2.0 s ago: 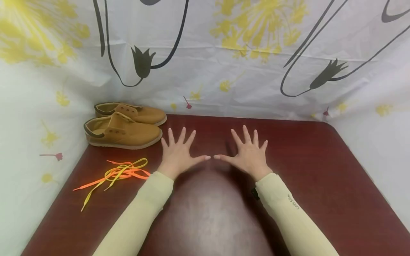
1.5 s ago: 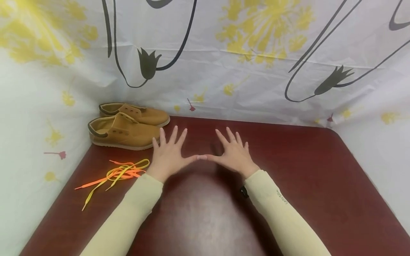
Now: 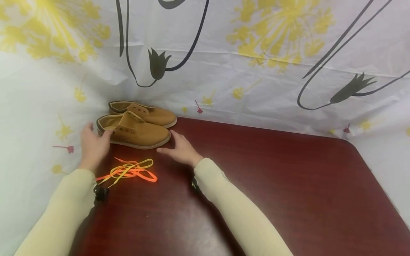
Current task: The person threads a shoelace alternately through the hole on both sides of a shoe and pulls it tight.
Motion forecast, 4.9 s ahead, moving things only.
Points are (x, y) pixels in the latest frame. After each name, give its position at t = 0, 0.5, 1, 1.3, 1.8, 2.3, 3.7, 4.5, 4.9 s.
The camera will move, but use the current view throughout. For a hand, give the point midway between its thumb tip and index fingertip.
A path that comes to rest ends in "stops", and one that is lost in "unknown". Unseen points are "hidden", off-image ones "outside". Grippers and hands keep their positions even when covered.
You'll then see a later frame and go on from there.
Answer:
tan leather shoe: (135, 132) (135, 132) (135, 132) (145, 131) (171, 133) (196, 140) (232, 153) (229, 150) (229, 150)
left hand: (103, 124) (101, 117) (103, 119) (117, 118) (145, 118) (178, 130) (209, 147) (169, 165) (157, 177)
right hand: (168, 139) (162, 138) (160, 136) (171, 135) (200, 135) (226, 140) (260, 154) (265, 150) (254, 153)

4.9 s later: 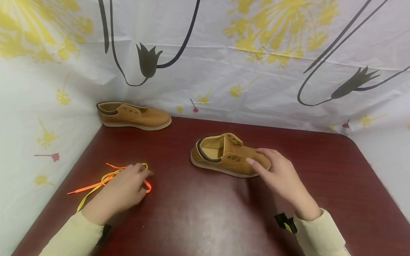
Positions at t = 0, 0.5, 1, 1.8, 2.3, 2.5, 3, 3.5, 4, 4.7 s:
orange shoelace: (110, 180) (137, 182) (148, 184) (161, 182) (163, 178) (165, 175) (172, 166) (203, 160) (218, 171) (220, 188)
left hand: (151, 183) (147, 188) (149, 190) (153, 191) (144, 185) (142, 184) (145, 175) (150, 163) (158, 154) (203, 147)
right hand: (254, 154) (198, 190) (163, 192) (164, 185) (184, 175) (196, 170) (224, 163) (253, 162) (265, 184) (245, 199)

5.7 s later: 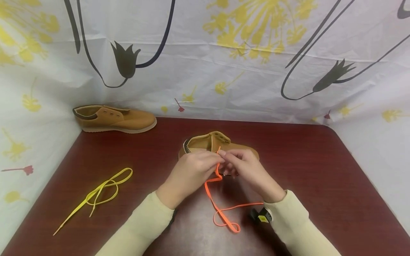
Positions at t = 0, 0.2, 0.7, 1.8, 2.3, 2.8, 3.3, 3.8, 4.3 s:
tan leather shoe: (220, 146) (220, 146) (220, 146) (224, 152) (225, 152) (222, 155) (219, 157) stops
left hand: (224, 162) (227, 163) (233, 160) (228, 158) (229, 158) (228, 153) (227, 156) (228, 155) (228, 152)
right hand: (222, 157) (224, 156) (231, 150) (235, 167) (231, 168) (230, 166) (229, 165) (233, 166) (234, 160)

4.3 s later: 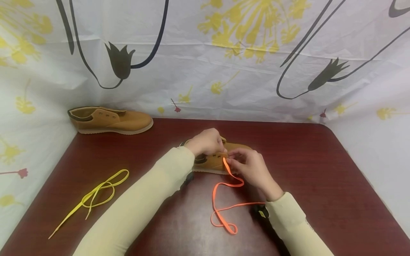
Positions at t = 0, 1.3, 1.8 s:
orange shoelace: (215, 204) (221, 183) (225, 158)
left hand: (225, 152) (233, 114) (230, 89)

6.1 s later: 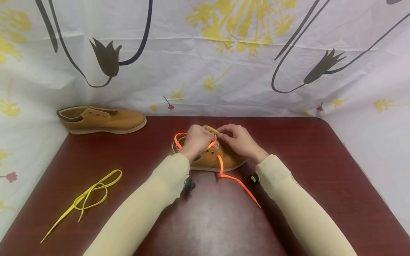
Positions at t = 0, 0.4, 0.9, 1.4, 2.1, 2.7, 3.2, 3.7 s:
left hand: (219, 140) (219, 139) (220, 138) (210, 144) (195, 156) (198, 157) (205, 153) unknown
right hand: (221, 134) (222, 133) (221, 134) (224, 129) (220, 131) (232, 107) (238, 82) unknown

